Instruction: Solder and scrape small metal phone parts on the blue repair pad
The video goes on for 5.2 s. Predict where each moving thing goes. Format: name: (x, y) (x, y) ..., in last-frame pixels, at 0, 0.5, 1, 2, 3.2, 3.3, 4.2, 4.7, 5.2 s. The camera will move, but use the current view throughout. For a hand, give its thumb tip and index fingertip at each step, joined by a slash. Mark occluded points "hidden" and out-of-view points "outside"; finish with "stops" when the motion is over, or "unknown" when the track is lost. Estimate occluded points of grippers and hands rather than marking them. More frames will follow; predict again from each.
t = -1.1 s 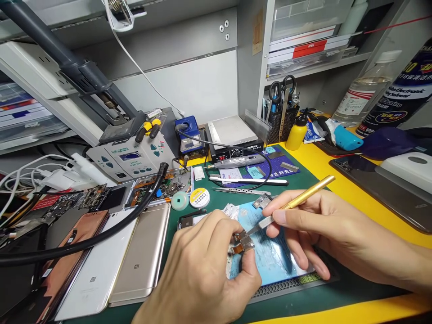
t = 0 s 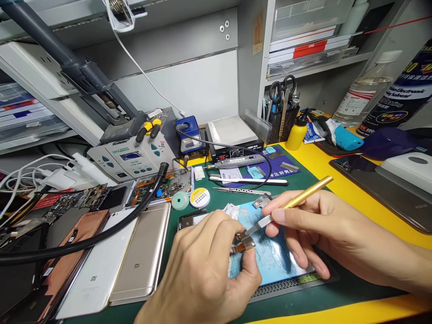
gold-handled scraper knife: (296, 201) (296, 200) (295, 201) (300, 200) (316, 215) stops
small metal phone module with orange flex cable: (244, 242) (244, 242) (245, 241) (244, 240) (246, 249) (246, 249) (248, 251) stops
left hand: (242, 245)/(246, 238) (243, 247)/(244, 239) (243, 244)/(246, 239) (242, 244)/(245, 237) (239, 255)/(246, 244) (239, 256)/(247, 244) (242, 258)/(248, 246) (242, 258)/(248, 246) (245, 255)/(248, 244)
right hand: (273, 213)/(267, 227) (275, 213)/(267, 226) (272, 212)/(265, 225) (276, 206)/(273, 228) (286, 233)/(279, 236) (286, 233)/(279, 236) (290, 234)/(281, 238) stops

